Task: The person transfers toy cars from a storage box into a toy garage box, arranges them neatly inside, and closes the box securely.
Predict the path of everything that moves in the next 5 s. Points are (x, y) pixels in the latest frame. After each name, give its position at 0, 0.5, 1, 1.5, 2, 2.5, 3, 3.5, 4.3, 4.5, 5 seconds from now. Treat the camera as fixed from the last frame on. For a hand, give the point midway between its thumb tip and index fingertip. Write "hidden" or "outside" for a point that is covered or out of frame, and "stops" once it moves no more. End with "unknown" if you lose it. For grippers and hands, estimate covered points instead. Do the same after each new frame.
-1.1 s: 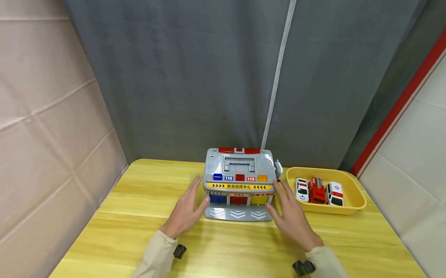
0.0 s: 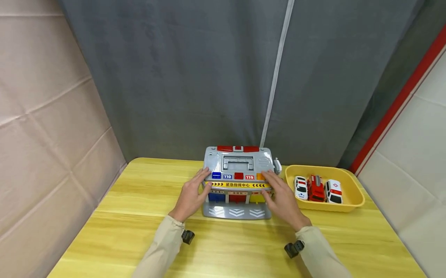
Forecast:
right hand: (262, 182) (262, 183) (262, 183) (262, 183) (262, 183) (263, 183) (286, 184) (307, 183) (336, 186) (337, 188) (338, 191)

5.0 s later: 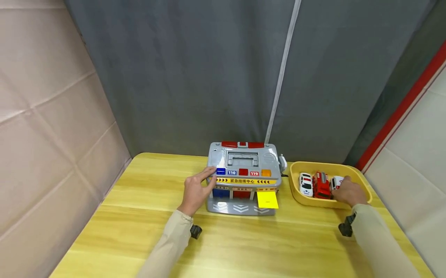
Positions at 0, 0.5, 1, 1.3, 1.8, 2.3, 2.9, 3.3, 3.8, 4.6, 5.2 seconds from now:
white toy ambulance: (337, 184) (336, 183) (337, 181) (337, 182) (341, 179) (331, 183) (311, 191) (302, 196) (292, 205) (282, 213) (270, 215)
right hand: (344, 189) (345, 186) (346, 178) (348, 175) (349, 174) (340, 178) (315, 189) (305, 195) (294, 203) (286, 215) (272, 209)

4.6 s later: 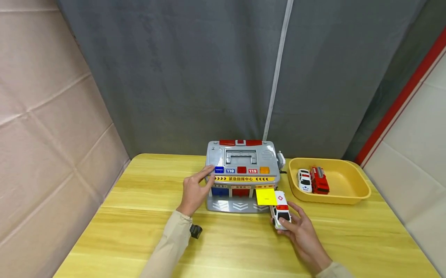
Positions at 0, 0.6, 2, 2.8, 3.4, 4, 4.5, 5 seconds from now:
white toy ambulance: (281, 210) (269, 212) hidden hidden hidden hidden hidden hidden
right hand: (285, 212) (272, 207) (264, 209) (277, 205) (281, 200) (279, 196) (274, 191) (274, 187)

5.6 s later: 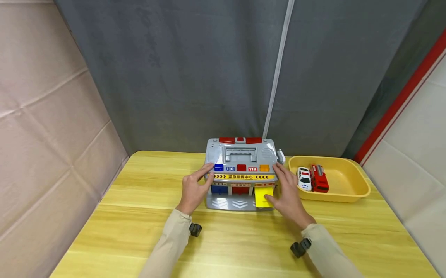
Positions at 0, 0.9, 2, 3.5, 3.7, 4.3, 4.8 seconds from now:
yellow toy garage door: (263, 197) (261, 192) (259, 190) stops
right hand: (270, 181) (266, 179) (266, 178) (243, 176) stops

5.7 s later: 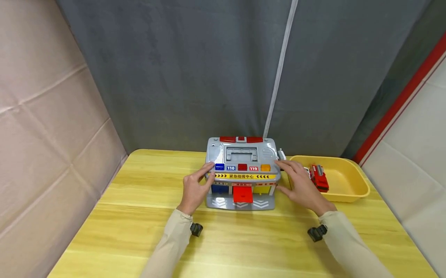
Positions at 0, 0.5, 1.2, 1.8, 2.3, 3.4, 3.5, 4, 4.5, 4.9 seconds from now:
red toy fire truck: (319, 178) (319, 178) (319, 178) (317, 177) (318, 177) (322, 175) (323, 173) (322, 168) (317, 175) (308, 187)
right hand: (276, 176) (302, 171) (324, 171) (324, 178) (323, 184) (325, 168) (327, 167) (325, 165) (321, 177) (314, 194)

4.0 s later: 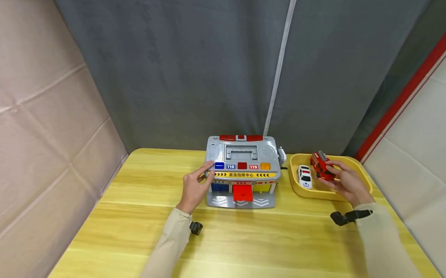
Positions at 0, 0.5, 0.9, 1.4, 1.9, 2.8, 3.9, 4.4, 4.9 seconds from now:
red toy fire truck: (322, 166) (317, 173) (308, 186) (290, 205) (269, 207) (245, 207) hidden hidden hidden
right hand: (326, 163) (321, 175) (314, 192) (295, 212) (273, 217) (244, 208) (241, 204) (245, 208) (256, 193)

